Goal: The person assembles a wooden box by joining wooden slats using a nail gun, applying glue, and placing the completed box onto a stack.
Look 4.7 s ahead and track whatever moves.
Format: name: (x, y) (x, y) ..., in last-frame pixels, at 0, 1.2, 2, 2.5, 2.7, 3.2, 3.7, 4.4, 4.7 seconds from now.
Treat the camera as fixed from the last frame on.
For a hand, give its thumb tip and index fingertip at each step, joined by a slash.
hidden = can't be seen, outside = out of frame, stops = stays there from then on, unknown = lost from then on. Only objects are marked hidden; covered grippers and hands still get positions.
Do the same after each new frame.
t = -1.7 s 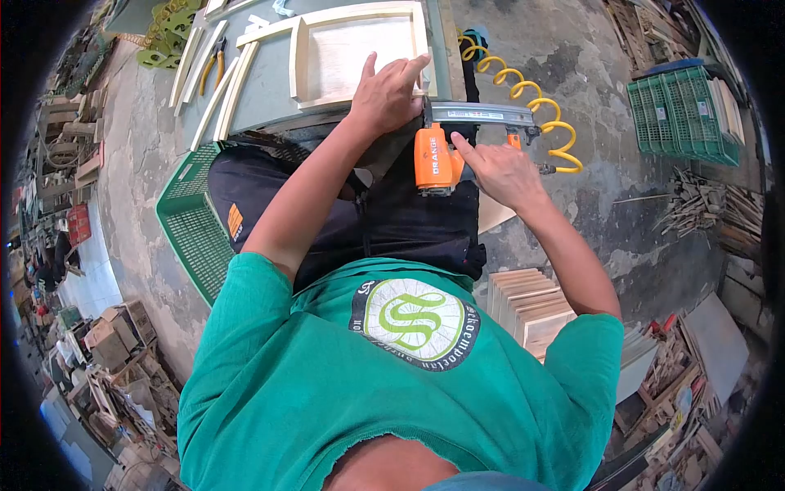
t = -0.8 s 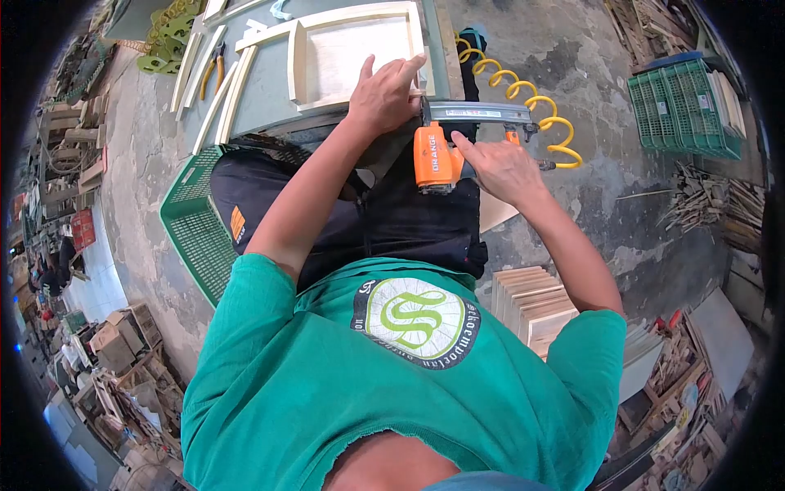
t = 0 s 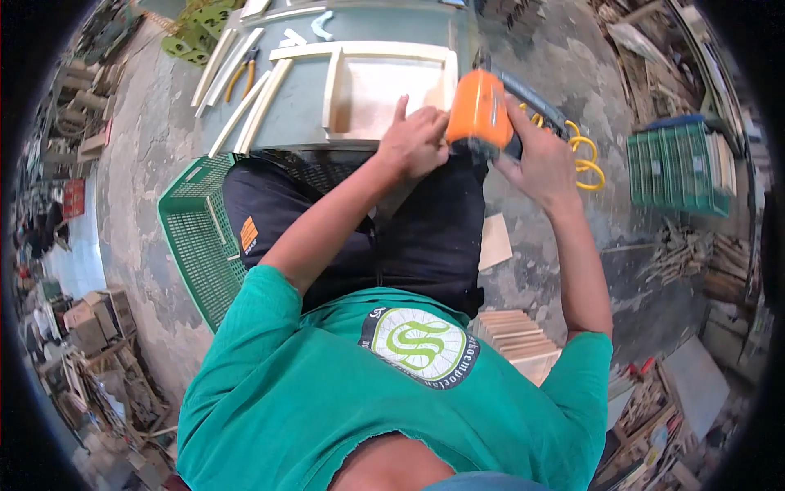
orange pneumatic nail gun: (500, 113) (405, 28) (405, 28) (405, 28) (402, 23) (409, 22) (393, 180) (364, 187) (364, 186)
left hand: (441, 147)/(450, 115) (329, 146)/(326, 141) (330, 145)/(326, 140) (326, 142)/(318, 117) (328, 143)/(323, 103) (328, 146)/(329, 104) (328, 141)/(331, 104) stops
right hand: (499, 154)/(506, 96) (333, 118)/(339, 126) (334, 116)/(339, 120) (357, 79)/(360, 80) (389, 37)/(399, 24) (422, 36)/(408, 5) (412, 234)/(389, 161) (381, 216)/(355, 178) (381, 218)/(355, 177)

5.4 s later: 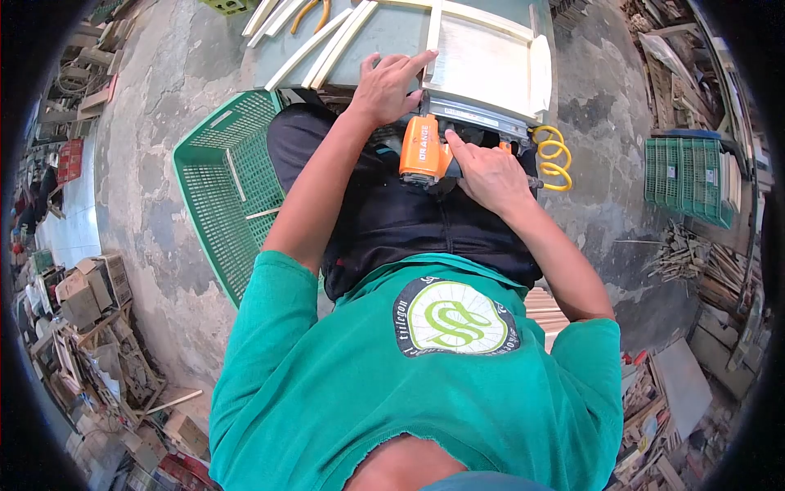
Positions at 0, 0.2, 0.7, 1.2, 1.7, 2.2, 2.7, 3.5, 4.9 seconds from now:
orange pneumatic nail gun: (456, 142) (456, 142) (456, 143) (496, 152) outside outside stops
shallow wooden box: (486, 59) (486, 58) (486, 58) (486, 59) (492, 52) (497, 59) (484, 57) (470, 59) (500, 54)
left hand: (417, 90)/(434, 52) (417, 91)/(435, 52) (418, 90)/(435, 52) (416, 91)/(432, 52) (417, 51)/(413, 37) (474, 21)/(476, 15) (456, 8)/(450, 2) (466, 102)/(468, 106) (437, 38)/(432, 33)
right hand: (468, 174)/(453, 134) (470, 169)/(454, 135) (470, 168)/(452, 133) (502, 200)/(494, 144) (533, 12)/outside outside (484, 104)/(493, 103) (481, 20)/(476, 20) (538, 71)/(550, 61)

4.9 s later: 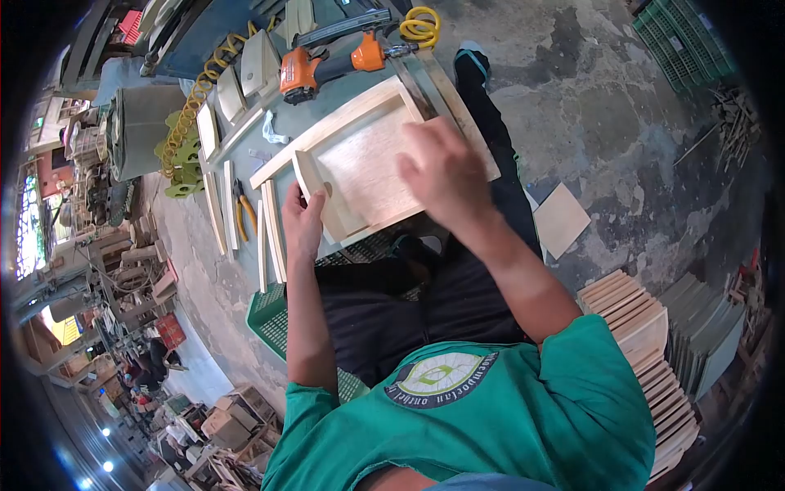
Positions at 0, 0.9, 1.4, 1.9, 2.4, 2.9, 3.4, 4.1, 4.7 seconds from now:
orange pneumatic nail gun: (334, 61) (334, 61) (334, 61) (334, 61) (325, 57) (456, 89) (516, 234) stops
left hand: (320, 189)/(318, 180) (304, 191)/(292, 185) (443, 205)/(443, 189) (443, 201)/(433, 165) (445, 203)/(439, 158) (445, 203)/(439, 158) (444, 196)/(439, 154) stops
right hand: (402, 161)/(408, 133) (346, 126)/(348, 123) (495, 141)/(494, 129) (476, 145)/(473, 138) (343, 69)/(318, 54) (485, 126)/(458, 66) (538, 244)/(506, 231) (530, 243)/(504, 228) (529, 243)/(506, 228)

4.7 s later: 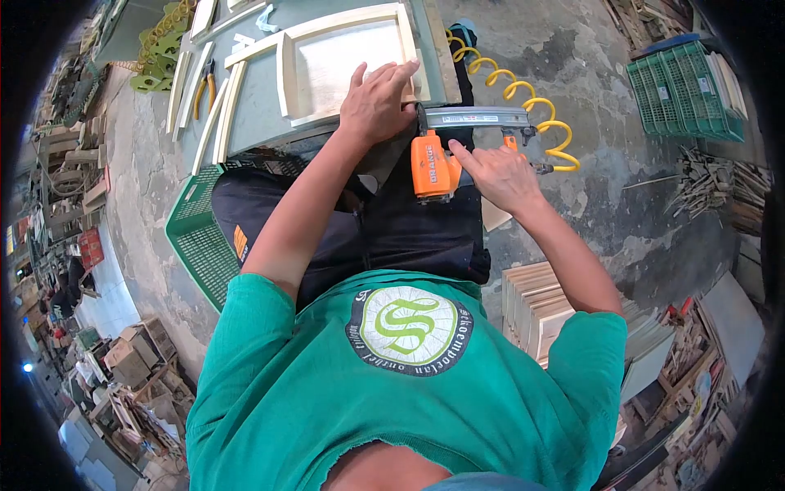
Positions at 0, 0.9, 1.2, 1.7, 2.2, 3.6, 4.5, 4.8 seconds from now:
orange pneumatic nail gun: (460, 150) (449, 33) outside outside stops
shallow wooden box: (348, 69) (340, 68) (322, 67) (324, 71) (319, 76) (336, 64) stops
left hand: (407, 103)/(414, 63) (413, 104)/(413, 66) (381, 127)/(370, 121) (298, 133)/(289, 129) (300, 132)/(295, 130) (300, 130)/(297, 127) (298, 131)/(295, 128) (295, 130)/(272, 92)
right hand: (476, 165)/(457, 144) (466, 73)/(445, 17) outside (310, 30)/(321, 12) (287, 110)/(294, 106) (294, 108)/(302, 104) stops

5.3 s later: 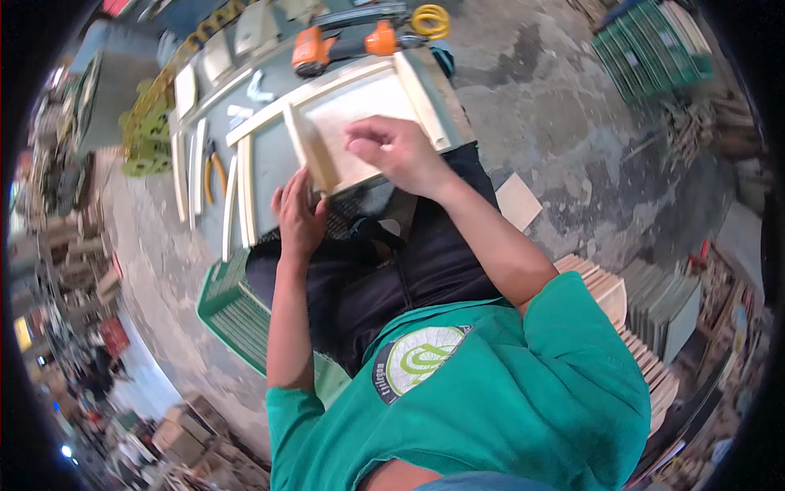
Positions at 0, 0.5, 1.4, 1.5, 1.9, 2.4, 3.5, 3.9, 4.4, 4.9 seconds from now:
orange pneumatic nail gun: (347, 41) (344, 44) (404, 212) (399, 228) (384, 219) (385, 219) (397, 225) (416, 80) (312, 42) (324, 44)
shallow wooden box: (365, 125) (362, 135) (343, 138) (345, 143) (346, 147) (347, 146) (347, 145) (329, 155) (330, 143) (335, 145)
right hand: (351, 147)/(348, 134) (346, 48)/(340, 15) (413, 246)/(387, 208) (401, 255)/(382, 229) (384, 242)/(369, 224) (384, 240)/(370, 222) (410, 249)/(382, 229) (432, 123)/(402, 68) (318, 64)/(295, 34) (360, 66)/(360, 32)

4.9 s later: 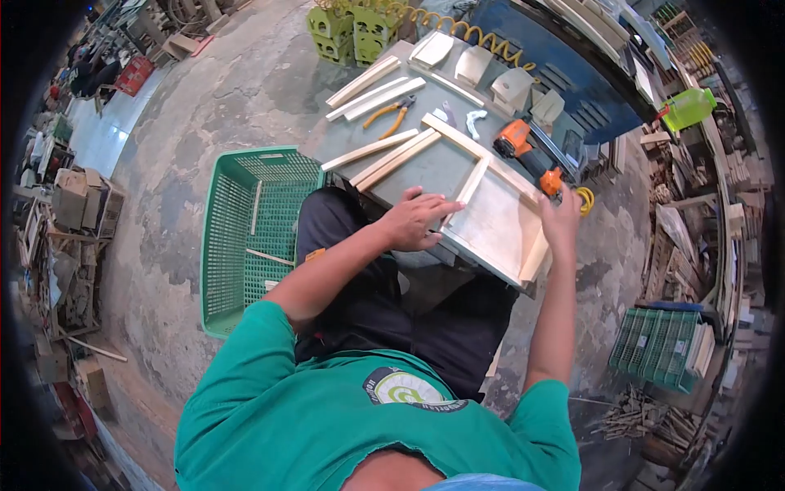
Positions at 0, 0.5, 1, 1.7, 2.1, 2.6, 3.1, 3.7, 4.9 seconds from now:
pair of wooden slats: (380, 153) (383, 151) (384, 150) (383, 153) (382, 154) (376, 142) (406, 182) (439, 245) (413, 267)
left hand: (436, 236)/(462, 204) (400, 167)/(398, 163) (394, 162)/(392, 156) (393, 173)/(383, 165) (397, 182)/(378, 169) (363, 157)/(353, 152) (399, 199)/(403, 207) (441, 256)/(449, 252) (420, 214)/(415, 191)
right hand: (540, 197)/(560, 181) (536, 243)/(541, 244) (546, 245)/(540, 247) (469, 294)/(470, 287) (412, 301)/(415, 289) (425, 303)/(427, 292) (415, 281)/(420, 266) (426, 306)/(435, 301) (415, 341)/(421, 311)

